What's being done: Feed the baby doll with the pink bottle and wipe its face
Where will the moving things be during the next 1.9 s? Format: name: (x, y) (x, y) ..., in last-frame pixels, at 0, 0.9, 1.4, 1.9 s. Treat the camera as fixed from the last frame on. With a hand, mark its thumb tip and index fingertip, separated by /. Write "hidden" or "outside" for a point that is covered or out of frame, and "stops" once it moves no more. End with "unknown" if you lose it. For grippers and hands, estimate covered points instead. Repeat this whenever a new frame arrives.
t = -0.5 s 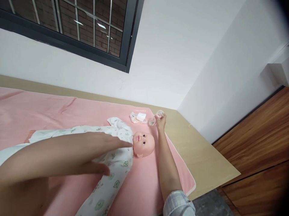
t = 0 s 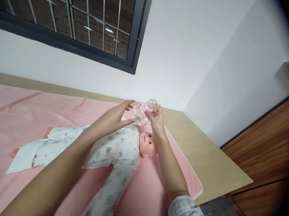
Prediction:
pink baby bottle with handles: (142, 114) (106, 109) (94, 114) hidden
clear bottle cap: (153, 105) (163, 115) (160, 126) (157, 128)
left hand: (137, 120)/(136, 102) (105, 110)/(106, 102) (93, 116)/(92, 108) unknown
right hand: (147, 110)/(152, 102) (158, 116)/(163, 115) (155, 125)/(162, 123) (159, 123)/(163, 123)

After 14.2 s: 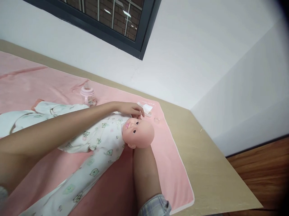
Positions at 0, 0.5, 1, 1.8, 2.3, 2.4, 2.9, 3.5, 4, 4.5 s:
white folded wipe: (147, 109) (147, 109) (147, 109) (147, 109) (141, 112) (137, 117) (126, 124) (125, 117) (128, 127) (131, 128)
left hand: (141, 116)/(142, 120) (148, 121)/(144, 128) (151, 127)/(148, 133) (140, 107)/(138, 112) (132, 108)/(137, 104) (131, 112)/(137, 110) (125, 123)/(130, 120) (128, 116)/(129, 116) (129, 128)/(131, 129) (130, 131)/(134, 132)

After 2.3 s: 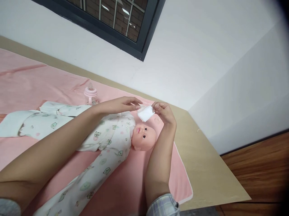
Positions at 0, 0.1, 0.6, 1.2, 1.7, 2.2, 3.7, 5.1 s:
white folded wipe: (146, 113) (142, 118) (132, 124) (130, 118) (132, 127) (134, 129) (137, 122) (138, 124)
left hand: (139, 109)/(142, 106) (138, 114)/(143, 111) (133, 124)/(137, 121) (136, 118)/(136, 118) (135, 128)/(137, 129) (136, 131)/(139, 132) (137, 124)/(141, 124) (137, 125)/(141, 126)
right hand: (155, 105)/(154, 112) (151, 107)/(151, 115) (144, 115)/(145, 121) (147, 113)/(141, 112) (147, 113)/(144, 114) (144, 116)/(142, 115) stops

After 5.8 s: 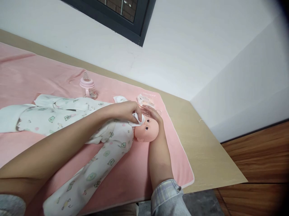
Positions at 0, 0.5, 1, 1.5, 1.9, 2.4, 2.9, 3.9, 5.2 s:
white folded wipe: (138, 119) (137, 116) (139, 114) (140, 113) (141, 117) (141, 116) (138, 101) (153, 105) (150, 101)
left hand: (136, 122)/(140, 123) (137, 118)/(139, 119) (138, 116)/(142, 117) (140, 115)/(143, 116) (141, 119)/(146, 121) (141, 118)/(146, 119) (137, 105)/(139, 105) (115, 77)/(116, 78) (93, 92)/(88, 81)
right hand: (145, 106)/(143, 106) (145, 106)/(143, 106) (145, 107)/(143, 106) (146, 107)/(143, 106) (145, 107)/(143, 106) (145, 107)/(143, 106) (154, 101)/(151, 104) (155, 103)/(154, 101) (156, 112)/(162, 106)

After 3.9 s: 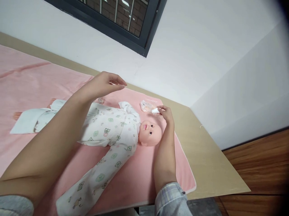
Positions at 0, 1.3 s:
pink baby bottle with handles: (101, 100) (98, 93)
left hand: (125, 86)/(126, 87) (102, 98)/(98, 88)
right hand: (158, 109)/(157, 107) (158, 117)/(164, 111)

